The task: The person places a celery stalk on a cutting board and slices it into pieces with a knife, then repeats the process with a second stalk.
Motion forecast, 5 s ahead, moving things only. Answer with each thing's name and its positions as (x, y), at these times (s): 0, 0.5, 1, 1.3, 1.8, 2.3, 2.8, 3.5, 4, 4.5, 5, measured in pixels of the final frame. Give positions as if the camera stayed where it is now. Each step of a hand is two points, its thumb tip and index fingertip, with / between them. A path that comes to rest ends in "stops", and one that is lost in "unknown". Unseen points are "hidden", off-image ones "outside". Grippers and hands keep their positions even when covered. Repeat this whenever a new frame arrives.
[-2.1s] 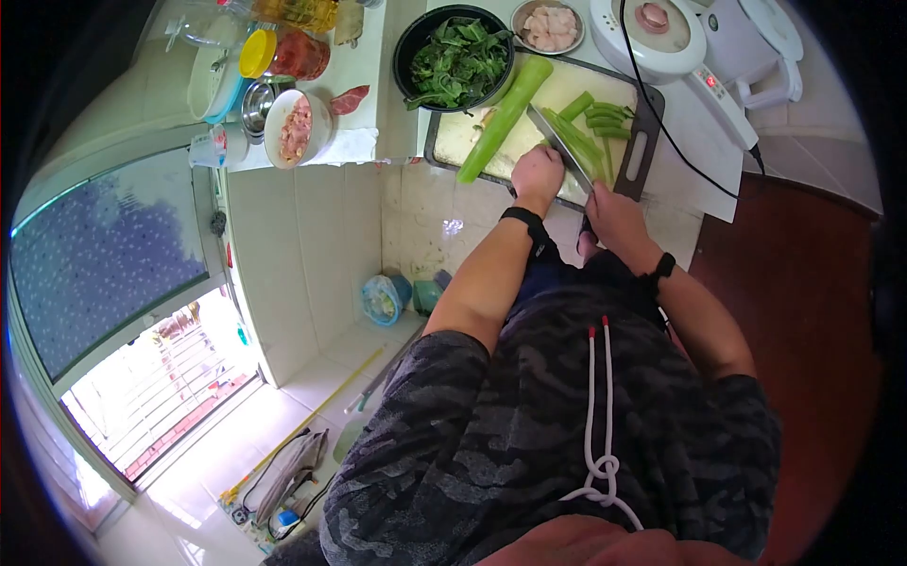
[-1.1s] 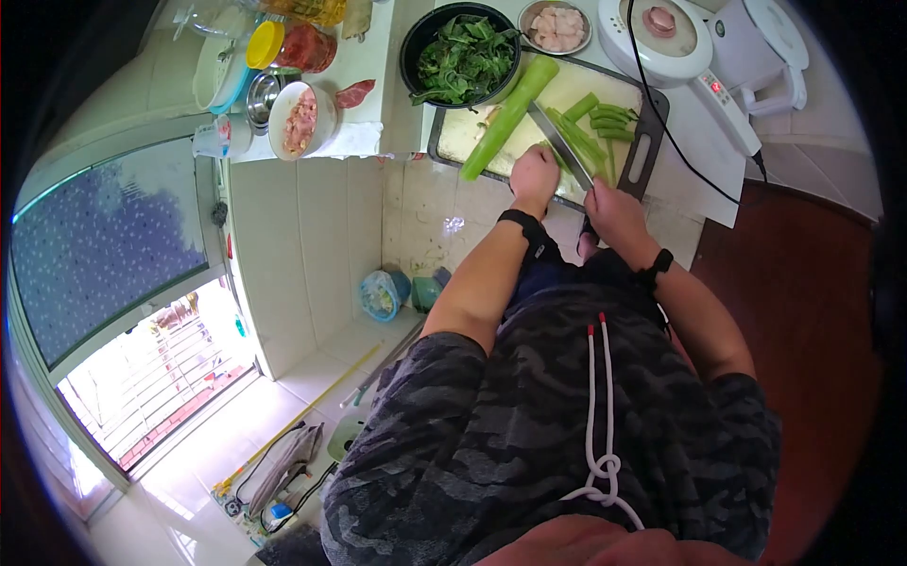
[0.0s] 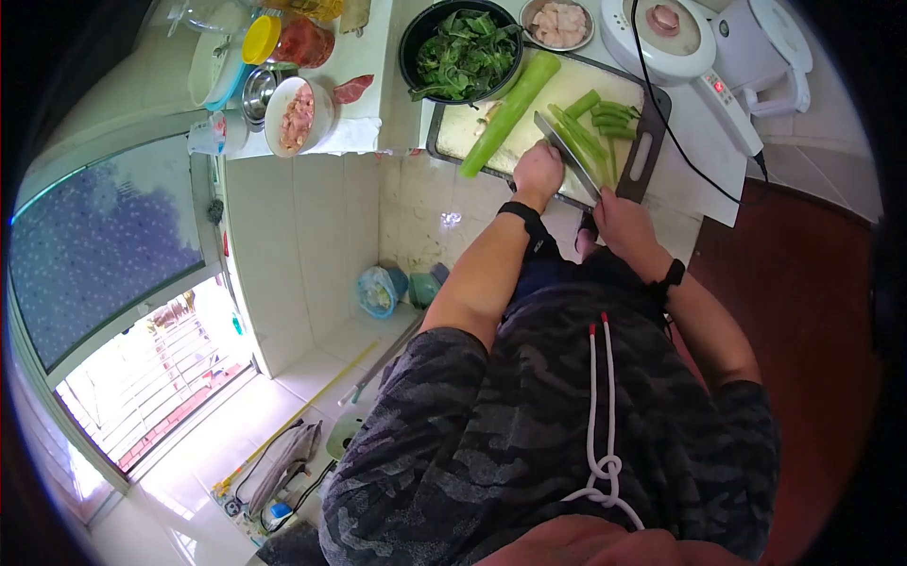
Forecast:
kitchen knife: (570, 156) (567, 150) (568, 143) (573, 159) (557, 139) (585, 138) (575, 144) (567, 137) (603, 130) (591, 154) (583, 144)
short green celery piece: (616, 132) (616, 132) (616, 132) (616, 132) (614, 130) (512, 118) (559, 138) (554, 139) (565, 131) (548, 141) (564, 134)
pile of sliced celery strips: (582, 143) (582, 143) (582, 143) (582, 143) (582, 143) (582, 143) (582, 143) (582, 143) (582, 121) (592, 129) (592, 129)
left hand: (551, 148)/(547, 154) (551, 148)/(546, 154) (553, 147)/(548, 153) (532, 134)/(531, 134) (620, 131)/(620, 127) (530, 132)/(523, 134) (561, 143)/(557, 153) (561, 145)/(549, 150) (573, 136)/(556, 143) (545, 140)/(540, 155) (565, 140)/(566, 150)
right hand: (598, 205)/(605, 205) (598, 198)/(605, 198) (599, 190)/(606, 191) (606, 200)/(613, 205) (604, 203)/(611, 204) (622, 175)/(629, 173) (610, 191)/(619, 192) (599, 183)/(607, 181) (627, 182)/(634, 182) (620, 201)/(627, 200) (615, 195)/(620, 190)

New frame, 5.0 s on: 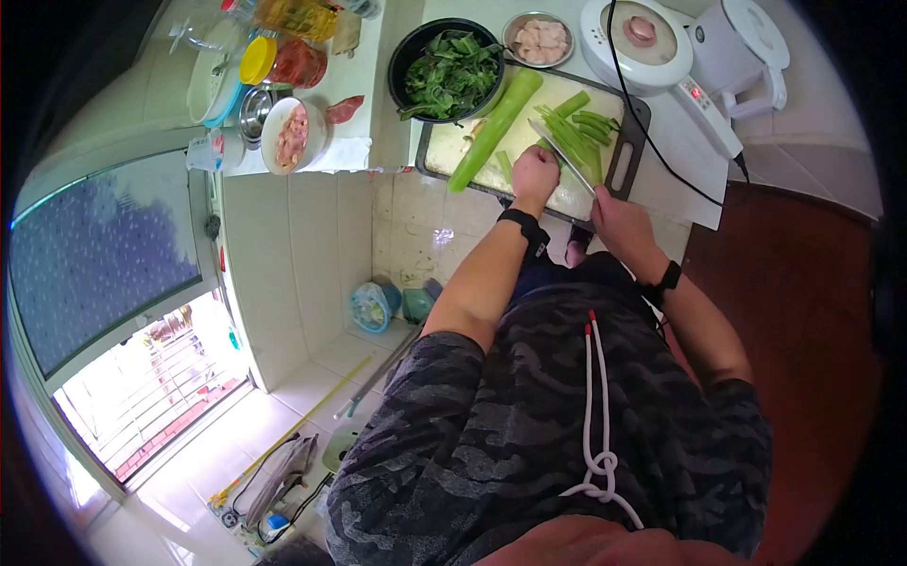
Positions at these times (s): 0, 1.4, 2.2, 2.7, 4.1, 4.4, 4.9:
right hand: (596, 205)/(601, 199) (589, 203)/(594, 200) (588, 200)/(594, 195) (584, 187)/(592, 183) (595, 199)/(601, 198) (588, 183)/(594, 182) (592, 203)/(598, 202)

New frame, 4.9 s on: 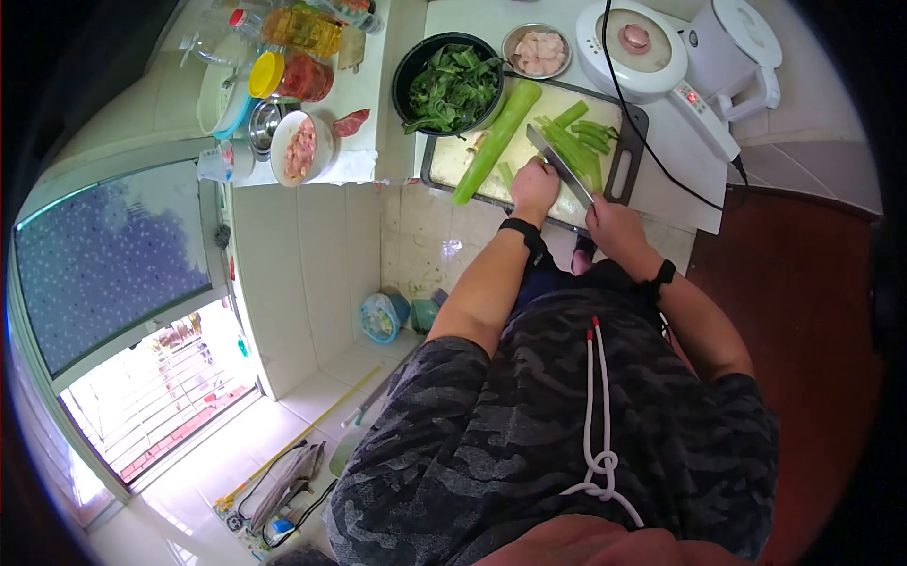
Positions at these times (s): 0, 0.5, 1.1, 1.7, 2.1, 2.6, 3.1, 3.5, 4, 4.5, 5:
split celery piece: (506, 174) (512, 167) (551, 158) stops
left hand: (547, 165)/(543, 169) (523, 165)/(519, 171) (556, 164)/(551, 176) (555, 166)/(552, 178) (554, 166)/(553, 177) (555, 166)/(552, 175) (554, 165)/(551, 173) stops

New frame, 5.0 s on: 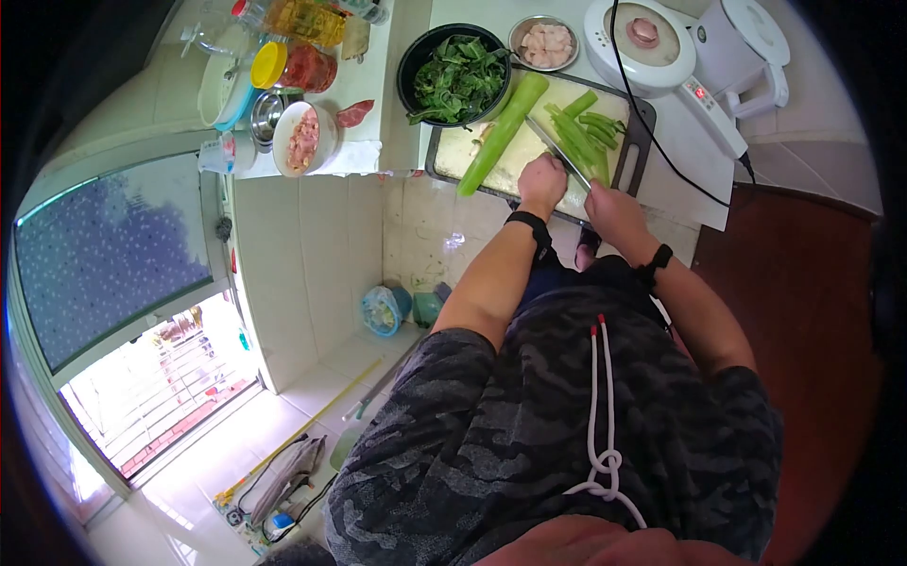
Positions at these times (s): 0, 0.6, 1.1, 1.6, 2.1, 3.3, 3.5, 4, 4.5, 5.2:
kitchen knife: (560, 153) (566, 147) (562, 150) (565, 151) (563, 148) (546, 149) (545, 146) (573, 144) (575, 155) (581, 162)
short green celery piece: (601, 136) (601, 136) (601, 136) (601, 136) (601, 136) (605, 131) (592, 137) (559, 155) stops
left hand: (554, 161)/(552, 169) (556, 161)/(555, 170) (558, 159)/(554, 165) (558, 158)/(554, 163) (550, 161)/(547, 170) (607, 137)/(605, 135) (604, 139)/(604, 134) (563, 152)/(555, 163) (562, 159)/(558, 170) (562, 162)/(559, 169)
right hand: (591, 197)/(597, 196) (595, 190)/(602, 192) (592, 196)/(599, 196) (595, 197)/(601, 197) (593, 191)/(600, 194) (593, 209)/(600, 209) (593, 210)/(600, 211) (607, 184)/(614, 186) (607, 200)/(614, 200) (612, 209)/(620, 209)

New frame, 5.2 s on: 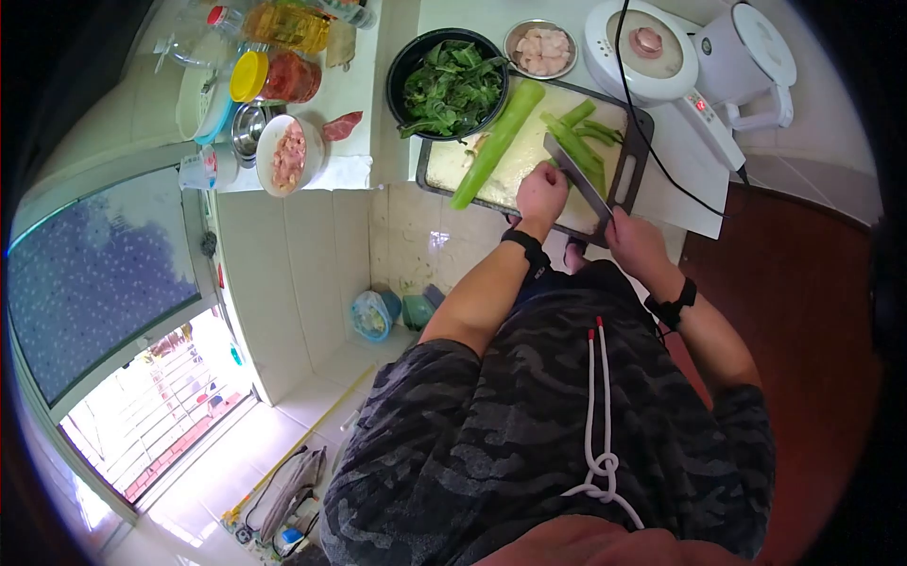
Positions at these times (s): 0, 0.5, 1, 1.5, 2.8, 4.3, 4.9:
kitchen knife: (580, 177) (567, 157) (594, 157) (573, 178) (565, 169) (571, 181) (577, 190)
right hand: (610, 225)/(618, 224) (593, 202)/(602, 203) (616, 209)/(622, 209) (602, 226)/(608, 224) (592, 216)/(600, 217) (594, 227)/(601, 230) (601, 235)/(606, 237)

